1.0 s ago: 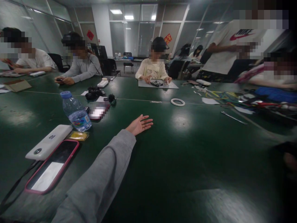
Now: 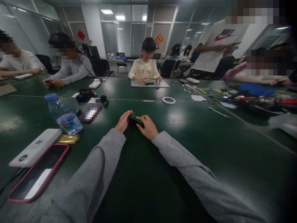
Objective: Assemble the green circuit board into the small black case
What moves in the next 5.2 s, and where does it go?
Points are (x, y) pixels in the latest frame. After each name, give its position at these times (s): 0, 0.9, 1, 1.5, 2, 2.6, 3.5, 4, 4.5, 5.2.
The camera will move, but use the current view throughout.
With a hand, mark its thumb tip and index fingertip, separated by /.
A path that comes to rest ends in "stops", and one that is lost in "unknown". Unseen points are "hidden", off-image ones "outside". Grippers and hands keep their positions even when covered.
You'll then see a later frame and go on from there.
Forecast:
small black case: (136, 121) (136, 115) (136, 115) (136, 116) stops
left hand: (129, 110)/(132, 111) (134, 116)/(133, 113) (134, 117)/(133, 113) (134, 118)/(132, 112) (134, 120)/(133, 113) stops
right hand: (137, 125)/(136, 118) (141, 116)/(139, 116) (141, 117)/(140, 115) (140, 118)/(140, 115) (139, 122)/(140, 115) stops

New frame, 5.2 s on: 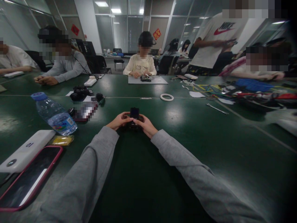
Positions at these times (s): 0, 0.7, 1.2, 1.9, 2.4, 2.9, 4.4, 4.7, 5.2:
left hand: (132, 119)/(131, 113) (133, 118)/(131, 113) (132, 118)/(131, 112) (132, 118)/(130, 112) (133, 118)/(131, 112) (131, 115)/(131, 108) (123, 108)/(128, 110) (118, 109)/(129, 110) (120, 107)/(127, 108)
right hand: (134, 120)/(136, 114) (138, 122)/(136, 114) (137, 121)/(136, 114) (139, 114)/(135, 115) (134, 122)/(135, 115) (130, 124)/(133, 117) unknown

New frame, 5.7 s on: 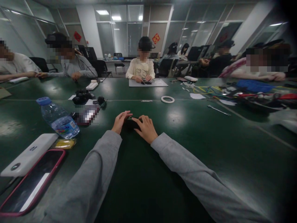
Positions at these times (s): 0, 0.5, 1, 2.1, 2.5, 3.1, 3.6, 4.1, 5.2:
small black case: (133, 124) (133, 125) (135, 123) (137, 118) (135, 118) (142, 115) stops
green circuit board: hidden (132, 120) (133, 122) (135, 124) (133, 122) (131, 118) (131, 117) (134, 114) (126, 113)
left hand: (127, 112)/(130, 112) (130, 116)/(131, 113) (130, 115)/(131, 113) (131, 120)/(128, 116) (127, 120)/(126, 119) (128, 116)/(124, 112) (135, 125)/(127, 108) (136, 122)/(133, 111) (118, 109)/(128, 112)
right hand: (137, 128)/(133, 119) (134, 129)/(134, 119) (136, 124)/(139, 114) (144, 119)/(142, 115) (140, 121)/(137, 116) (145, 117)/(146, 114) stops

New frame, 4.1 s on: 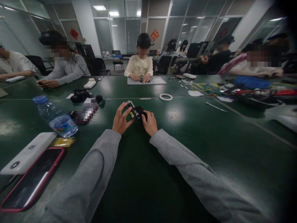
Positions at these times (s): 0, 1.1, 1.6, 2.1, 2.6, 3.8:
green circuit board: (131, 111) (123, 110) stops
left hand: (134, 119)/(130, 109) (115, 106)/(125, 110) (116, 107)/(127, 110) (117, 109)/(127, 111) stops

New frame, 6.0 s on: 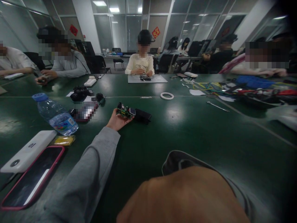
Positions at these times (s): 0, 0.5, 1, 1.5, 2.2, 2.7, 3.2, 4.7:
left hand: (119, 108)/(128, 109) (119, 108)/(128, 109) (120, 108)/(129, 110) (120, 108)/(128, 109) (121, 109)/(125, 107) (126, 112)/(122, 107) unknown

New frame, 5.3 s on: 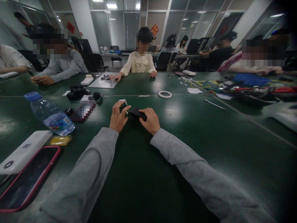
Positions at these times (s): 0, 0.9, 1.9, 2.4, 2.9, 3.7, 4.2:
green circuit board: (124, 107) (124, 107) (125, 110) (125, 110) (119, 108) (114, 108) (113, 107)
left hand: (126, 115)/(131, 106) (126, 115)/(131, 106) (129, 115)/(124, 102) (131, 116)/(121, 102) (123, 109)/(111, 103) (105, 103)/(118, 105) (103, 102)/(116, 105)
right hand: (142, 117)/(139, 111) (142, 117)/(139, 111) (145, 114)/(143, 108) (147, 112)/(146, 106) (146, 113)/(145, 107) (143, 116)/(142, 110) (142, 115)/(142, 110)

